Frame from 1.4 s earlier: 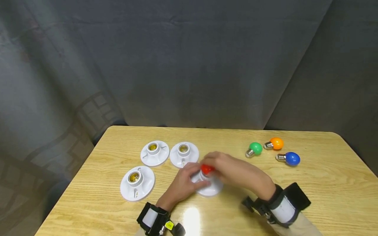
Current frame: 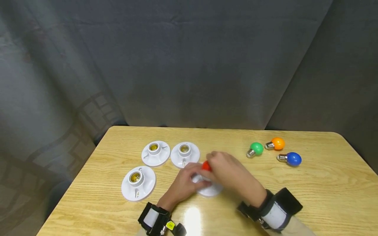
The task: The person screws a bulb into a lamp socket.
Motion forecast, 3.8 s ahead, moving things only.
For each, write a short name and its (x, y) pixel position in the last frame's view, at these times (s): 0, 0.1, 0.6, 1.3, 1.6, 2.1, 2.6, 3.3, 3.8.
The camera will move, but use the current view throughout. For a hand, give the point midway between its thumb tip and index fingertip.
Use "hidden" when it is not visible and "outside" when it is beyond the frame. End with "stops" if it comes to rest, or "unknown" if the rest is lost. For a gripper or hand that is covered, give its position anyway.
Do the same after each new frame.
white lamp socket: (207, 179) (207, 179) (208, 179) (207, 179) (207, 179) (208, 179) (210, 177) (217, 168) (222, 159)
red bulb: (207, 167) (207, 167) (208, 170) (206, 168) (206, 168) (206, 167) (210, 164) (217, 156) (222, 147)
left hand: (213, 180) (213, 179) (212, 178) (212, 178) (213, 178) (213, 178) (214, 172) (200, 163) (191, 160)
right hand: (206, 173) (207, 175) (208, 171) (207, 173) (206, 174) (206, 173) (210, 170) (215, 160) (220, 147)

